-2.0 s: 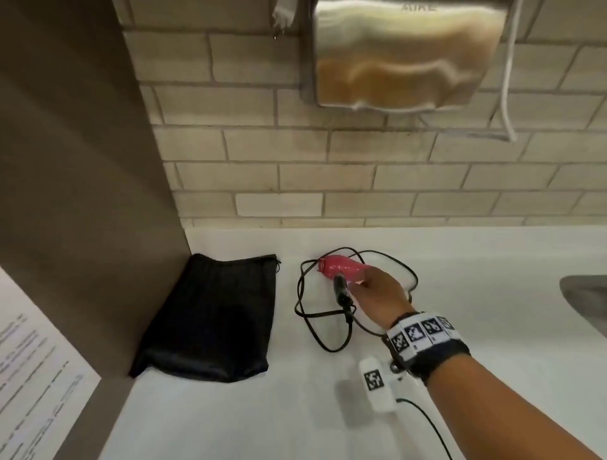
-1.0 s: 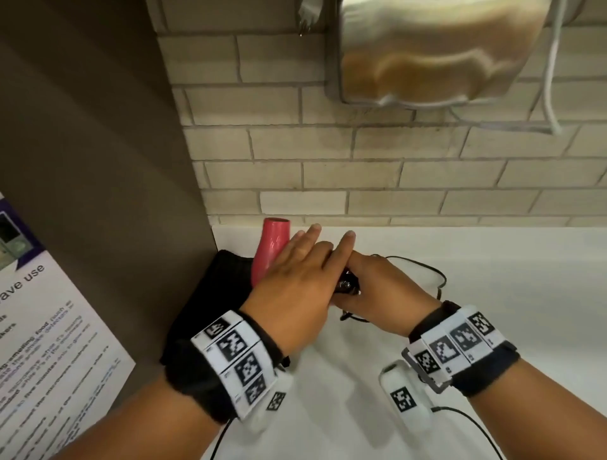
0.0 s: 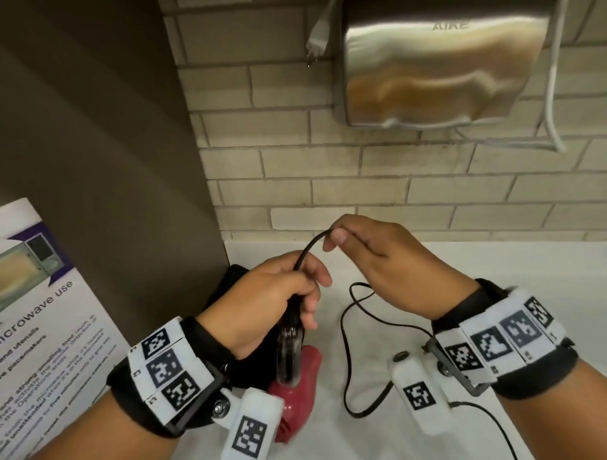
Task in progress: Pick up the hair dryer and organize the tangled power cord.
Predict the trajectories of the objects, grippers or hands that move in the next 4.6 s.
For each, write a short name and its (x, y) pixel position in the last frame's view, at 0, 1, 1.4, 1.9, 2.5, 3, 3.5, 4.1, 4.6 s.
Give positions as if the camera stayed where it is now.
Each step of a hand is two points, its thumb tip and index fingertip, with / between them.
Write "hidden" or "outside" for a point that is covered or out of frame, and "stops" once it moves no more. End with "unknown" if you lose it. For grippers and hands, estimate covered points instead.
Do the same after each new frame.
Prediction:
pink hair dryer with black cord: (296, 391) (343, 363) (283, 352) (332, 396) (291, 340) (353, 407) (295, 343) (322, 397) (314, 382)
left hand: (312, 288)/(327, 287) (294, 201)/(306, 212) (329, 234)/(360, 255) (304, 207)/(281, 249) (336, 245)/(352, 273) (307, 224)/(285, 264) (279, 209)/(296, 245) (319, 226)/(294, 281) (279, 197)/(286, 245)
right hand: (337, 229)/(327, 244) (325, 304)/(340, 314) (324, 266)/(323, 262) (342, 233)/(346, 244) (321, 282)/(326, 286) (357, 239)/(358, 261) (322, 320)/(334, 325) (325, 237)/(338, 244) (330, 293)/(339, 307)

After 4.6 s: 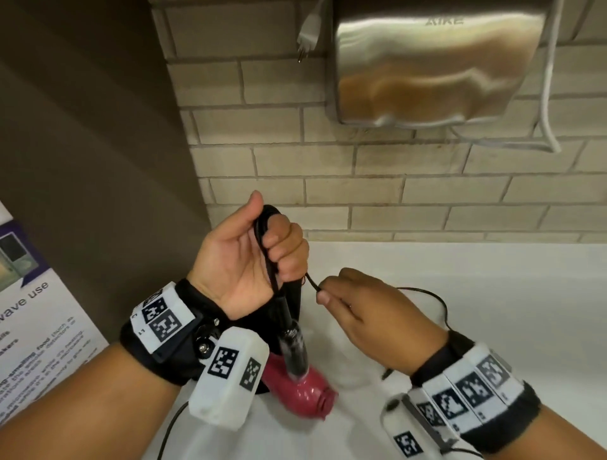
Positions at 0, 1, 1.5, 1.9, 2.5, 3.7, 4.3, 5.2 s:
pink hair dryer with black cord: (299, 389) (307, 407) (291, 337) (300, 367) (325, 350) (315, 377) (282, 408) (315, 380)
left hand: (267, 195)/(272, 246) (304, 222)/(265, 268) (278, 210)/(282, 228) (309, 214)/(351, 252) (265, 185)/(273, 219) (253, 185)/(258, 226) (336, 245)/(335, 295) (342, 249)/(339, 254)
right hand: (319, 295)/(329, 309) (336, 231)/(329, 241) (310, 301)/(321, 309) (306, 266)/(309, 266) (337, 261)/(341, 271) (339, 275)/(336, 287) (344, 272)/(324, 260) (346, 232)/(331, 220)

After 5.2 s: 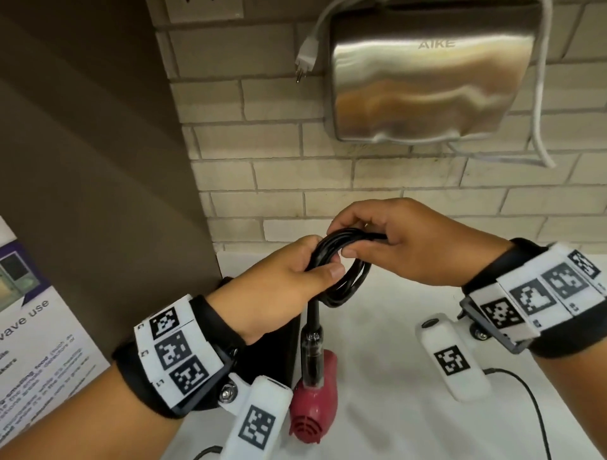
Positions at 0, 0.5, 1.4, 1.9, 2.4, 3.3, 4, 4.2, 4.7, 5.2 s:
pink hair dryer with black cord: (314, 398) (304, 373) (309, 383) (318, 382) (313, 384) (302, 362) (302, 351) (303, 346) (281, 373) (323, 352)
left hand: (340, 265)/(337, 270) (323, 238)/(319, 251) (320, 250)/(315, 262) (317, 245)/(316, 260) (304, 243)/(314, 247) (307, 246)/(313, 255) (316, 242)/(317, 249) (313, 253)/(315, 255) (305, 264)/(305, 268) (314, 250)/(318, 254)
right hand: (344, 248)/(328, 236) (342, 209)/(337, 221) (322, 251)/(315, 243) (328, 277)/(322, 238) (323, 275)/(303, 251) (324, 262)/(326, 252) (339, 254)/(357, 264) (330, 274)/(347, 276) (374, 267)/(390, 268) (347, 268)/(330, 262)

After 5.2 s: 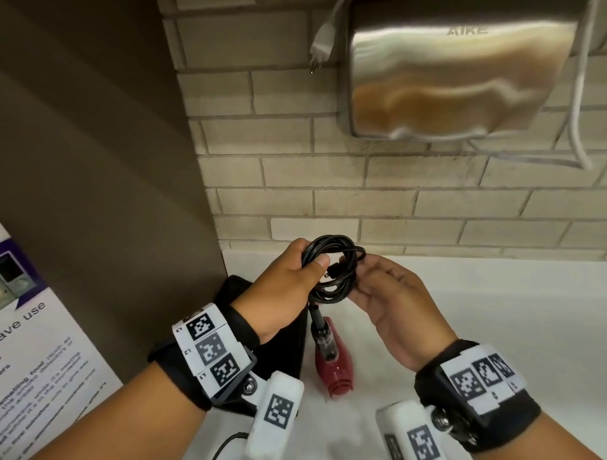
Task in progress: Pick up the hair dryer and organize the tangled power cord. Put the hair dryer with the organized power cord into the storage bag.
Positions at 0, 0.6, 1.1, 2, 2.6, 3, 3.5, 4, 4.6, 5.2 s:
pink hair dryer with black cord: (333, 362) (331, 374) (322, 378) (340, 371) (348, 346) (372, 341) (369, 342) (357, 351) stops
black drawstring storage bag: (277, 351) (277, 351) (277, 351) (277, 351) (277, 351) (277, 351) (277, 351) (277, 351) (251, 339) (228, 370)
left hand: (325, 253)/(329, 257) (327, 258)/(327, 260) (328, 260)/(330, 254) (350, 259)/(360, 254) (373, 261)/(373, 247) (322, 319)/(325, 307) (285, 338)/(284, 329) (267, 340)/(269, 333) (245, 338)/(249, 335) (278, 275)/(281, 283)
right hand: (359, 273)/(342, 266) (347, 279)/(350, 253) (347, 268)/(339, 259) (363, 276)/(345, 278) (404, 285)/(400, 261) (479, 332)/(480, 316) (485, 361)/(481, 347) (459, 330)/(443, 312) (292, 298)/(293, 293) (258, 352)/(244, 332)

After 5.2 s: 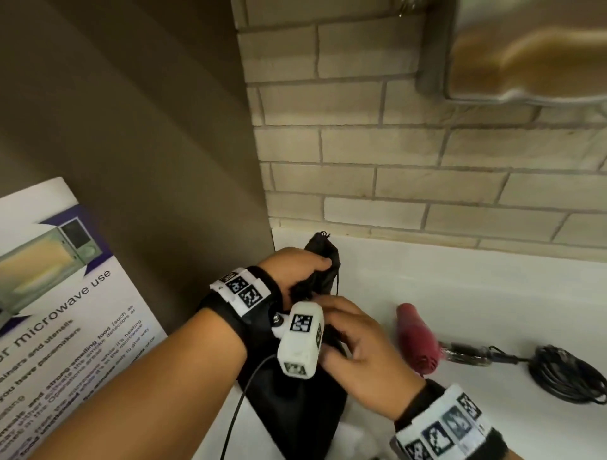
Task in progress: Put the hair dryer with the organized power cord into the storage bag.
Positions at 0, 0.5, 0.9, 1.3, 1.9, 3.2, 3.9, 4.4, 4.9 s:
pink hair dryer with black cord: (418, 341) (418, 341) (418, 341) (418, 341) (418, 341) (430, 346) (431, 440) (447, 375) hidden
black drawstring storage bag: (299, 384) (331, 346) (325, 334) (326, 333) (353, 355) (352, 372) (344, 377) (356, 362) (340, 359)
left hand: (332, 260)/(335, 269) (364, 269)/(356, 276) (335, 254)/(327, 255) (277, 301)/(307, 269) (307, 348)/(355, 310) (317, 346)/(320, 283) (333, 368)/(366, 296) (370, 389)/(389, 305) (395, 384)/(375, 287)
right hand: (311, 343)/(297, 319) (361, 253)/(376, 254) (380, 290)/(378, 292) (385, 340)/(355, 279) (395, 351)/(373, 293) (510, 343)/(505, 348) (595, 367)/(525, 359) (398, 313)/(402, 335) (383, 339)/(378, 328)

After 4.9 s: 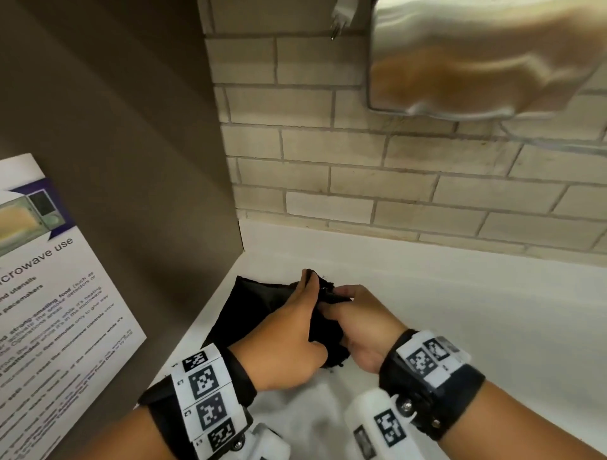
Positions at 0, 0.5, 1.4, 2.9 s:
black drawstring storage bag: (266, 313) (282, 327) (296, 342) (270, 320)
left hand: (322, 344)/(314, 265) (282, 274)/(298, 247) (207, 264)/(208, 277) (254, 249)/(250, 249)
right hand: (318, 310)/(315, 301) (315, 286)/(308, 309) (347, 274)/(349, 282) (311, 265)/(310, 260)

